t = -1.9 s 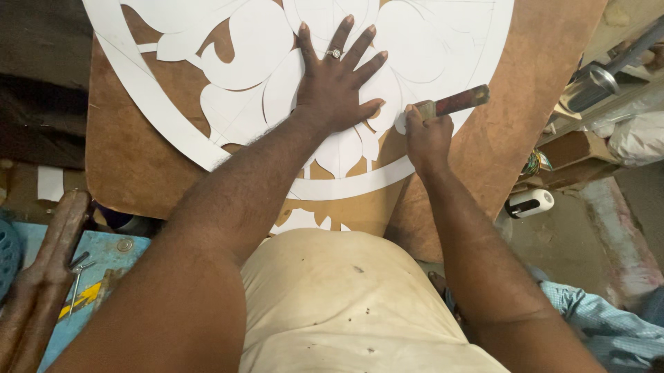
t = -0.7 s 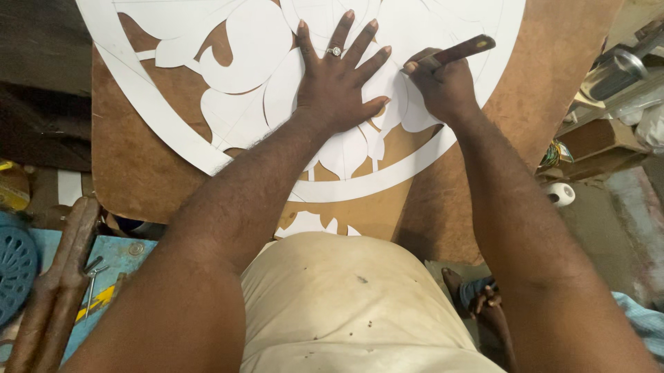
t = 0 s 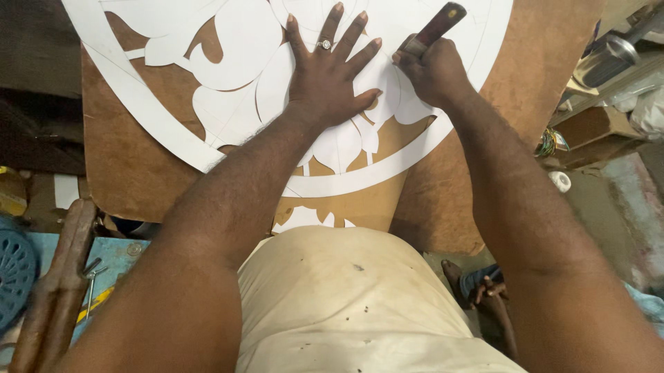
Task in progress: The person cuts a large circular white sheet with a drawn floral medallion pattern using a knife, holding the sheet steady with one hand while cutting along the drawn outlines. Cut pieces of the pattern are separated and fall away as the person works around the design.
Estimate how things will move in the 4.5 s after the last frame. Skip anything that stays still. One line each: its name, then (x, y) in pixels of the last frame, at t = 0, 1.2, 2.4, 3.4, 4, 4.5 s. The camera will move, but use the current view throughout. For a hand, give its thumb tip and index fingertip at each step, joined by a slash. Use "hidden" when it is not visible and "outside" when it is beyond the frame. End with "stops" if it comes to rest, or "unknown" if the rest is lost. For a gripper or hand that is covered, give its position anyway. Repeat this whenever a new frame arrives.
knife with dark red handle: (431, 33) (442, 49) (450, 76) (450, 97) (444, 99) (442, 103)
left hand: (379, 95)/(379, 38) (378, 92)/(377, 36) (378, 93)/(377, 37) (379, 94)/(378, 39) (376, 94)/(380, 48) (387, 106)/(396, 83)
right hand: (397, 56)/(402, 63) (405, 63)/(403, 75) (409, 84)/(406, 89) (409, 97)/(407, 112) (410, 92)/(410, 96) (407, 95)/(403, 102)

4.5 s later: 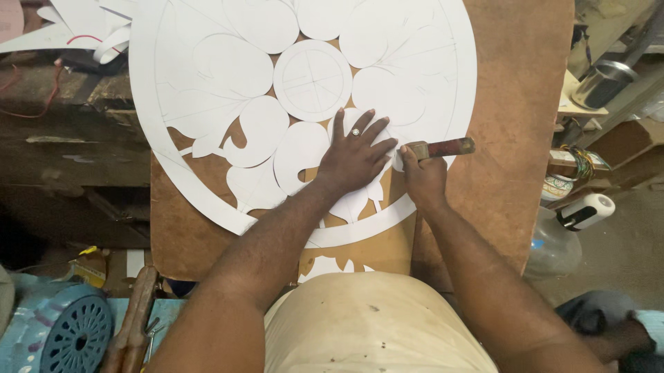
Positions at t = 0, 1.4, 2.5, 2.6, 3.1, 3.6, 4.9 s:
large round white floral-pattern sheet: (310, 91) (310, 91) (310, 91) (310, 91) (306, 92) (314, 82) (398, 98)
knife with dark red handle: (437, 149) (436, 149) (443, 158) (443, 157) (482, 156) (496, 149) (420, 123)
left hand: (387, 159)/(392, 139) (385, 154)/(392, 130) (379, 134)/(379, 133) (381, 136)/(381, 134) (381, 158)/(367, 127) (371, 166)/(369, 113) (360, 141)/(359, 112)
right hand: (403, 147)/(402, 153) (401, 147)/(397, 154) (408, 150)/(402, 151) (408, 150)/(403, 151) (455, 137)/(444, 141) (460, 143)/(450, 148) (385, 125)/(383, 130)

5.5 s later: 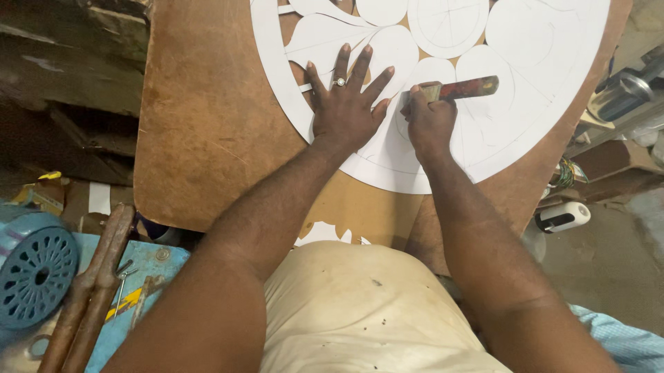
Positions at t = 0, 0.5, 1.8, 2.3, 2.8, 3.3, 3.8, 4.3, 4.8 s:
knife with dark red handle: (452, 91) (454, 84) (442, 96) (441, 102) (439, 109) (438, 114) (441, 116) (452, 96) (454, 92)
right hand: (415, 89)/(409, 96) (413, 85)/(407, 96) (403, 103)/(402, 108) (404, 111)/(403, 114) (404, 120)/(405, 125) (410, 128)/(408, 129) (411, 129)/(408, 127) (414, 93)/(412, 97) (414, 88)/(410, 93)

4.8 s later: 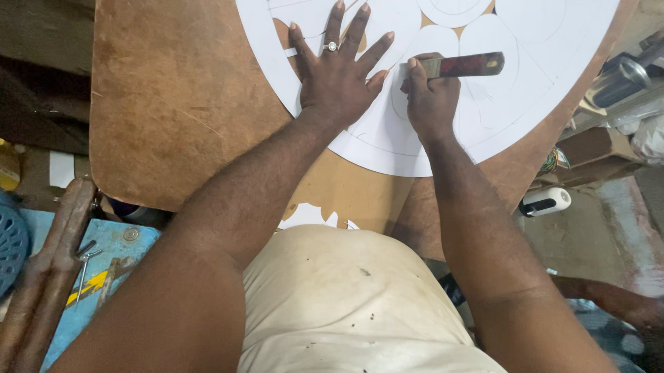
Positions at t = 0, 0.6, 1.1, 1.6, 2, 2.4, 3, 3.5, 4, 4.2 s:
knife with dark red handle: (456, 66) (456, 56) (454, 58) (451, 62) (448, 67) (445, 73) (441, 82) (439, 89) (435, 95) (458, 92)
left hand: (384, 73)/(389, 33) (387, 70)/(391, 29) (388, 68)/(394, 26) (388, 68)/(393, 28) (386, 68)/(392, 28) (387, 70)/(392, 29) (385, 70)/(391, 30) (385, 72)/(388, 34) (382, 76)/(388, 39) (388, 106)/(396, 78)
right hand: (413, 59)/(409, 66) (413, 58)/(406, 66) (408, 60)/(403, 67) (407, 68)/(402, 76) (404, 74)/(402, 81) (403, 80)/(400, 88) (400, 93)/(399, 98) (406, 104)/(404, 109) (405, 111)/(405, 110) (413, 101)/(412, 105)

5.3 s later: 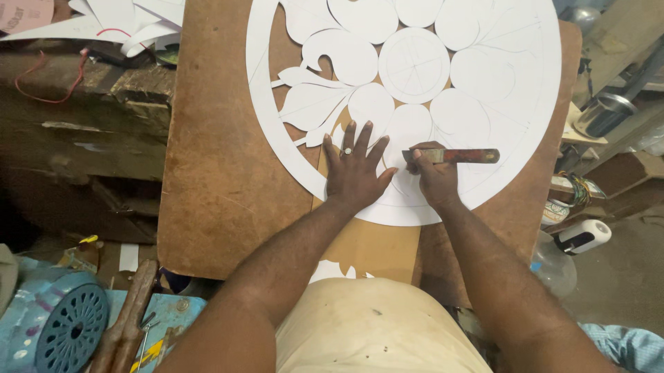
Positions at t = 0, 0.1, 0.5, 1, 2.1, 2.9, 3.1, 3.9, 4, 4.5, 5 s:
large round white floral-pattern sheet: (411, 79) (411, 79) (411, 79) (411, 79) (411, 79) (411, 79) (411, 79) (411, 79) (407, 84) (374, 80) (324, 96)
knife with dark red handle: (452, 155) (453, 156) (453, 156) (452, 156) (450, 156) (450, 156) (450, 154) (514, 229) (516, 231) (541, 162) (491, 148)
left hand: (394, 172)/(384, 136) (396, 176)/(385, 137) (393, 192)/(390, 139) (379, 187)/(396, 139) (382, 173)/(379, 176) (381, 210)/(370, 202) (372, 193)/(378, 172) (373, 187)/(378, 156) (373, 187)/(378, 156) (379, 194)/(378, 159) (384, 195)/(386, 156)
right hand: (414, 149)/(412, 147) (415, 149)/(411, 147) (415, 149)/(411, 147) (414, 148)/(411, 146) (413, 148)/(409, 147) (412, 149)/(409, 147) (414, 148)/(410, 146) (494, 210)/(479, 209) (496, 211)/(479, 209) (501, 151)/(492, 157) (453, 149)/(445, 154)

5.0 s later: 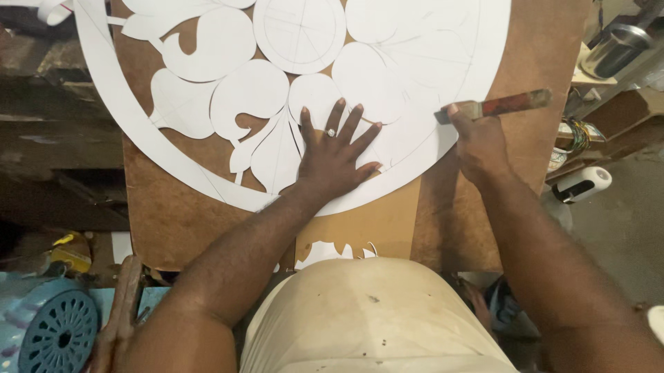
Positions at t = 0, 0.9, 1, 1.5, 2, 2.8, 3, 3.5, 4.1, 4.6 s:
large round white floral-pattern sheet: (298, 60) (288, 106) stops
knife with dark red handle: (494, 107) (455, 99) (451, 94) (445, 91) (439, 87) (439, 83) (440, 84) (445, 87) (450, 94) (452, 101)
left hand: (377, 168)/(377, 125) (386, 160)/(384, 114) stops
right hand: (451, 112)/(442, 116) (411, 105)/(412, 106) (408, 103)/(411, 105) (407, 106)/(408, 108) (407, 104)/(408, 107) (408, 103)/(411, 106) (409, 105)/(411, 108) (413, 106)/(413, 110) (413, 110)/(414, 114) (414, 114)/(414, 119)

